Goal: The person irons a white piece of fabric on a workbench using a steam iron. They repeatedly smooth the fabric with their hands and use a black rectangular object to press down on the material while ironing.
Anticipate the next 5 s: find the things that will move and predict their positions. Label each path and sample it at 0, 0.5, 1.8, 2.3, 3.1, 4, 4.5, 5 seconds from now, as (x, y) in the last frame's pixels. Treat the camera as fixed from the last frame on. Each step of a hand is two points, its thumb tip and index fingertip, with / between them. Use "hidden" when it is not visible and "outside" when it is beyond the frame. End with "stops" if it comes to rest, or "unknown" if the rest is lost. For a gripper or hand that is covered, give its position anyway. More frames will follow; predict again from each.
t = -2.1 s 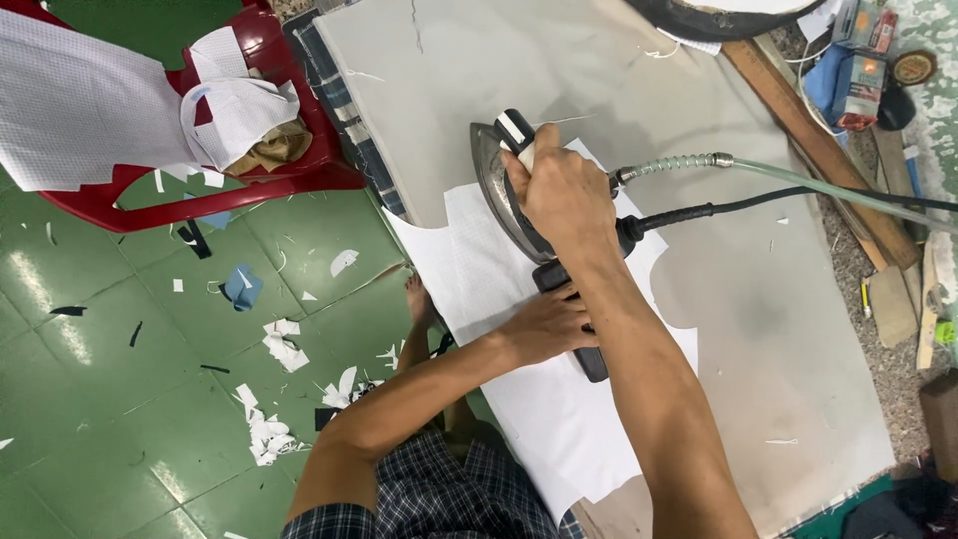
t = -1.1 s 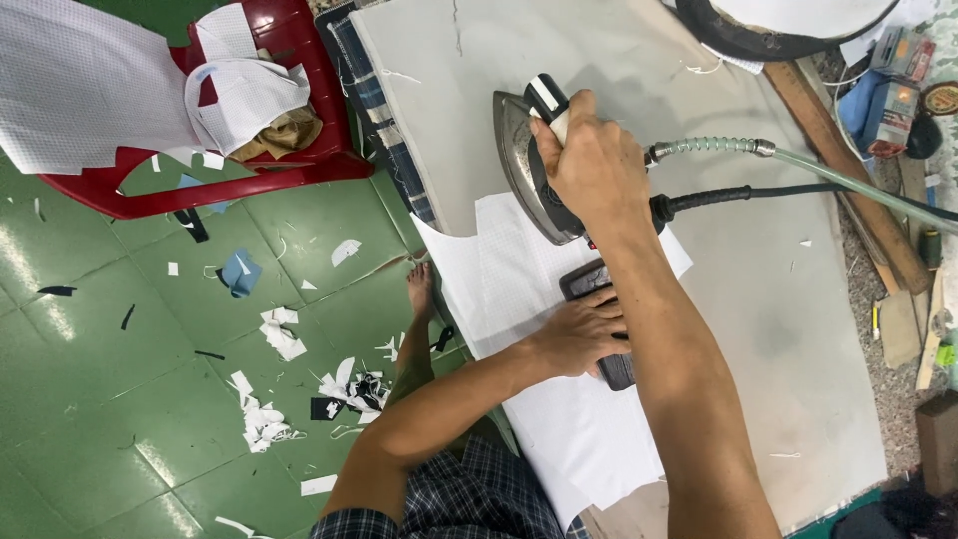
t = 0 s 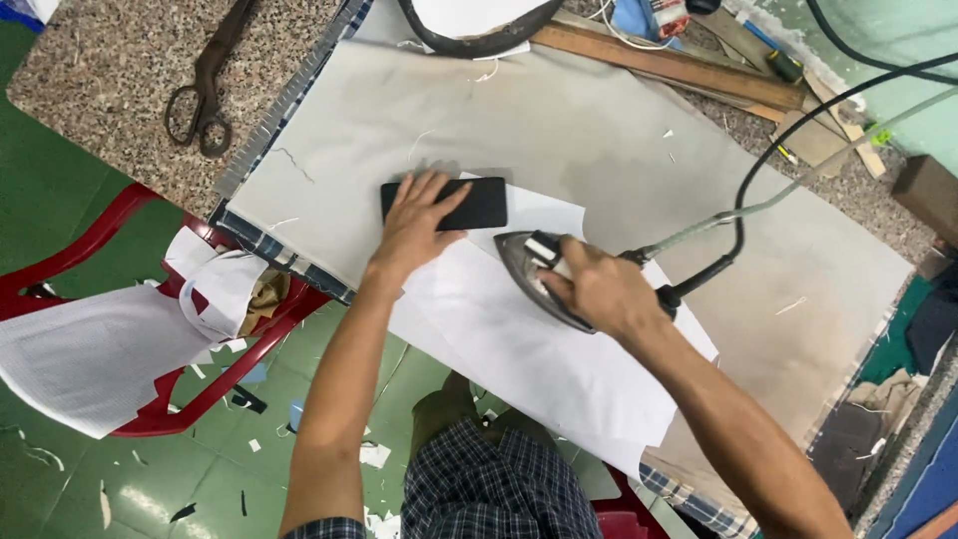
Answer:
steam iron: (569, 280) (600, 349) (679, 392) (638, 355) (705, 405) (780, 408) (772, 405) (689, 358)
black rectangular block: (445, 204) (466, 262) (506, 272) (507, 250) (599, 323) (649, 373) (588, 304) (494, 225)
left hand: (466, 237)/(471, 188) (463, 285)/(501, 246) (496, 304)/(533, 257) (497, 279)/(540, 251) (588, 352)/(624, 338) (645, 405)/(677, 385) (588, 338)/(617, 306) (509, 254)/(509, 207)
right hand: (540, 281)/(562, 249) (571, 345)/(593, 338) (653, 395)/(665, 382) (626, 326)/(646, 335) (732, 379)/(735, 399) (812, 380)/(817, 393) (763, 410)/(820, 401) (695, 332)/(706, 320)

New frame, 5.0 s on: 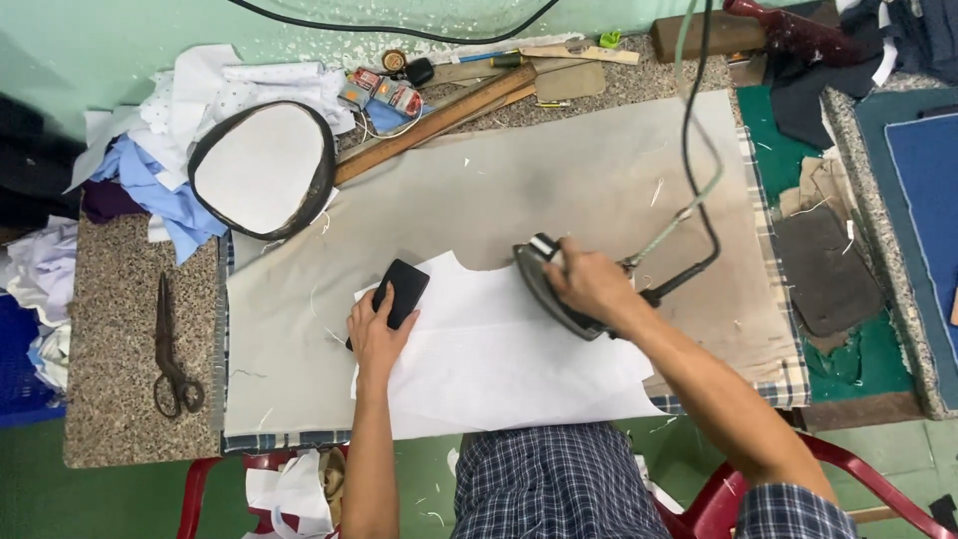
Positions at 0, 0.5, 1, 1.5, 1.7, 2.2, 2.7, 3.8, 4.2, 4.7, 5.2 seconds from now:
steam iron: (569, 289) (564, 291) (658, 276) (735, 263) (740, 261) (726, 240) (712, 248) (726, 242) (713, 246) (621, 355) (616, 354)
black rectangular block: (389, 304) (410, 303) (531, 290) (617, 223) (626, 193) (660, 177) (647, 183) (627, 200) (485, 313) (429, 336) (426, 341)
left hand: (417, 314)/(392, 285) (428, 321)/(428, 281) (530, 317)/(555, 276) (625, 250)/(633, 205) (637, 216)/(643, 174) (628, 192)/(610, 168) (461, 327)/(452, 297) (616, 234)/(604, 198) (492, 343)/(470, 310) (449, 339)/(410, 323) (451, 342)/(408, 327)
right hand: (546, 271)/(560, 254) (535, 267)/(557, 270) (637, 251)/(656, 255) (721, 232)/(735, 240) (719, 232)/(735, 241) (705, 212)/(729, 218) (602, 344)/(601, 325) (708, 225)/(717, 204) (702, 219)/(715, 203) (594, 359)/(610, 338) (588, 342)/(612, 332)

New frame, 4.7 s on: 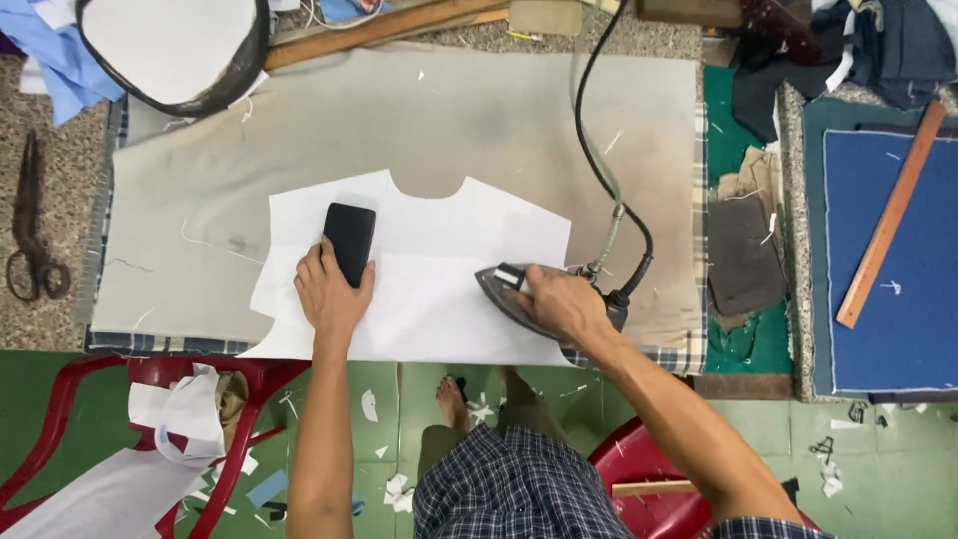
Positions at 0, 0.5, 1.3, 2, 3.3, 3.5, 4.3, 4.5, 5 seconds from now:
steam iron: (542, 302) (538, 301) (571, 288) (634, 271) (634, 271) (634, 271) (634, 271) (634, 271) (624, 279)
black rectangular block: (346, 255) (342, 259) (419, 264) (417, 258) (174, 268) stops
left hand: (370, 265)/(327, 240) (371, 267)/(325, 243) (426, 295)/(429, 249) (419, 286)/(431, 251) (371, 294)/(359, 260) (357, 272)/(338, 239) (344, 233)/(332, 203) (348, 239)/(333, 207) (484, 309)/(471, 269)
right hand: (514, 301)/(534, 284) (511, 283)/(537, 278) (545, 269)/(568, 270) (640, 292)/(652, 272) (445, 300)/(450, 276) (453, 290)/(464, 263) (477, 238)/(487, 215) (554, 240)/(565, 222) (608, 272)/(640, 263)

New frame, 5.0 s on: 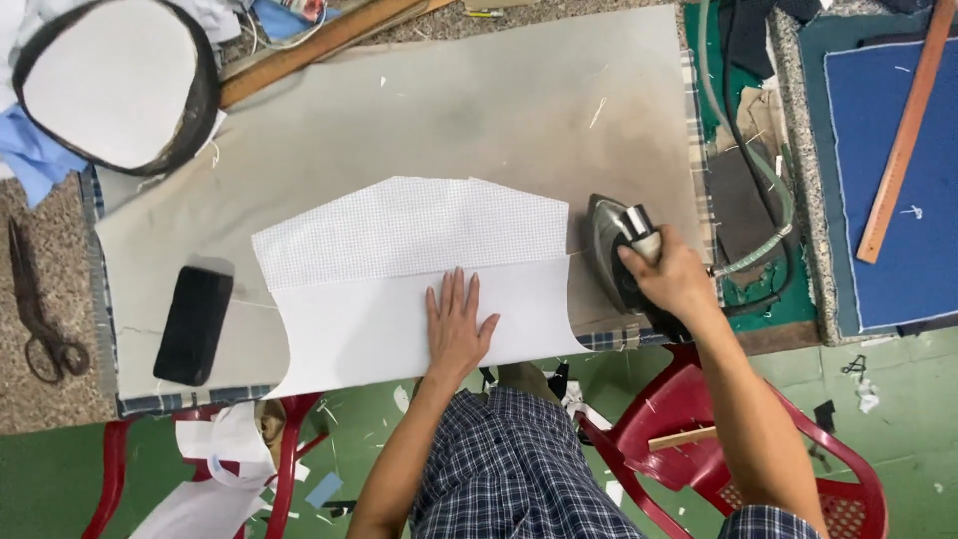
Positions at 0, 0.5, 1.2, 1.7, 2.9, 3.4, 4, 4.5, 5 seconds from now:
steam iron: (635, 260) (442, 338) (268, 356) (330, 350) (582, 319) (580, 314) (634, 302) (597, 318) (414, 329)
black rectangular block: (193, 325) (193, 325) (193, 325) (193, 325) (193, 328) (369, 332) (442, 315) (405, 241) (404, 216)
left hand: (498, 314)/(477, 276) (344, 350)/(313, 324) (293, 367)/(240, 353) (291, 365)/(241, 351) (219, 334)/(162, 324) (379, 358)/(365, 318) (452, 337)/(457, 304) (411, 264)/(419, 230) (407, 241)/(419, 210)
right hand: (617, 259)/(649, 241) (424, 352)/(436, 320) (223, 362)/(245, 327) (285, 343)/(313, 329) (556, 321)/(576, 301) (556, 316)/(573, 297) (616, 306)/(636, 286) (573, 312)/(612, 293) (384, 336)/(408, 309)

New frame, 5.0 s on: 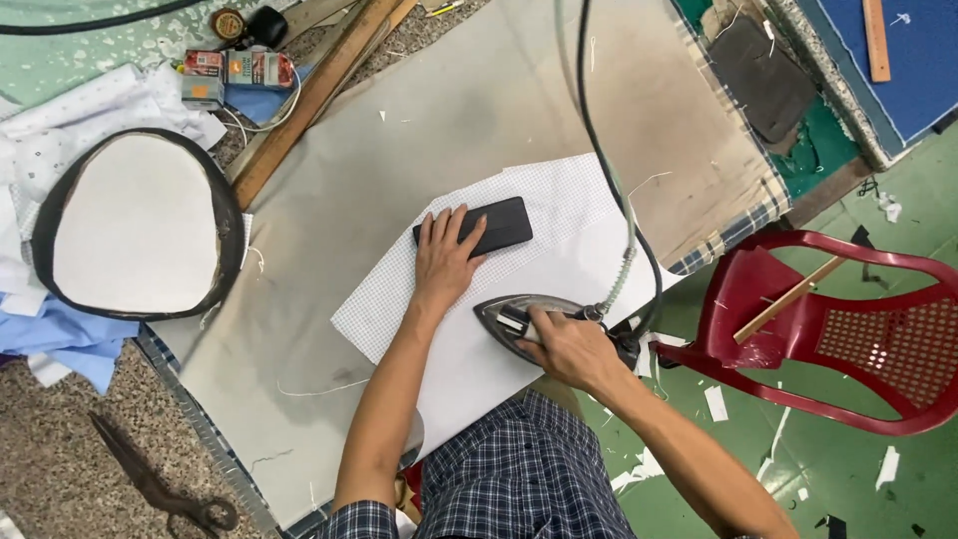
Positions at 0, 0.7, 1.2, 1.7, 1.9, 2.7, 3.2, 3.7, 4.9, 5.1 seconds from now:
steam iron: (542, 329) (512, 277) (520, 269) (526, 274) (520, 274) (485, 221) (474, 211) (483, 218) (582, 204) (583, 203)
black rectangular block: (473, 232) (401, 197) (348, 278) (489, 378) (511, 358) (505, 284) (505, 280) (461, 307) (472, 230) (461, 196)
left hand: (486, 254)/(486, 219) (419, 217)/(406, 183) (369, 297)/(333, 271) (512, 397)/(493, 369) (533, 375)/(530, 344) (521, 300)/(522, 268) (519, 300)/(516, 267) (478, 325)/(473, 295) (491, 245)/(490, 214) (485, 214)/(476, 179)
right hand: (523, 348)/(530, 313) (504, 294)/(505, 266) (487, 279)/(491, 246) (519, 285)/(499, 246) (491, 281)/(488, 252) (450, 228)/(468, 204) (446, 217)/(456, 189) (454, 220)/(459, 195) (558, 192)/(585, 190) (559, 188)/(585, 183)

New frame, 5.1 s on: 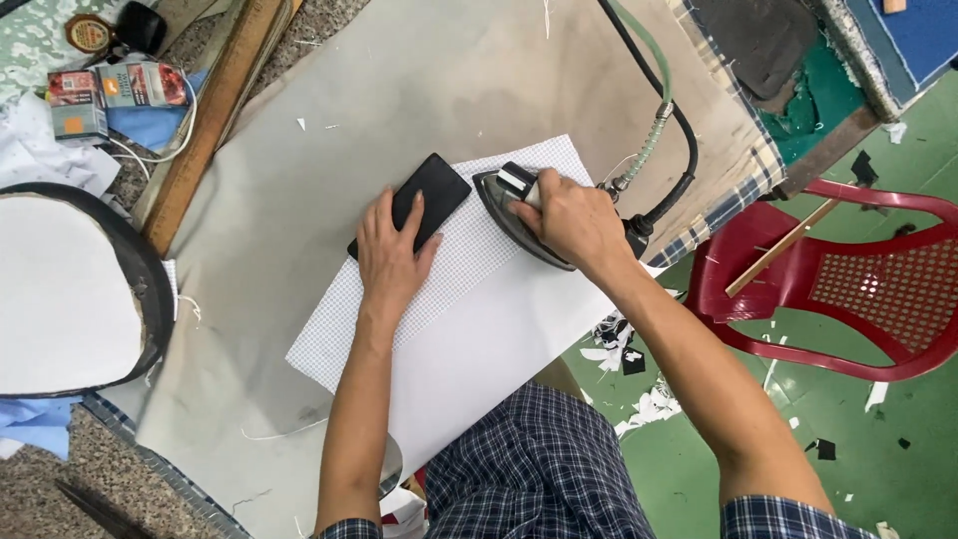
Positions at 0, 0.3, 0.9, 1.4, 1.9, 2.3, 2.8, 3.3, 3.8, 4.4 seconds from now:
steam iron: (545, 219) (549, 219) (555, 190) (561, 176) (570, 159) (622, 96) (654, 49) (640, 47) (604, 227) (462, 347)
black rectangular block: (410, 211) (440, 270) (420, 236) (421, 235) (421, 234) (493, 214) (579, 159) (591, 193) stops
left hand: (437, 235)/(422, 196) (464, 295)/(451, 255) (449, 245)/(417, 214) (448, 243)/(420, 213) (450, 245)/(421, 212) (525, 230)/(496, 198) (626, 160)/(578, 146) (597, 249)/(553, 233) (407, 491)/(370, 516) (414, 390)/(373, 379)
right hand: (515, 205)/(547, 192) (512, 209)/(546, 193) (532, 168)/(563, 162) (535, 156)/(566, 146) (543, 138)/(573, 130) (587, 79)/(610, 58) (688, 69)/(675, 29) (610, 38)/(613, 5) (586, 225)/(543, 190) (460, 370)/(440, 337)

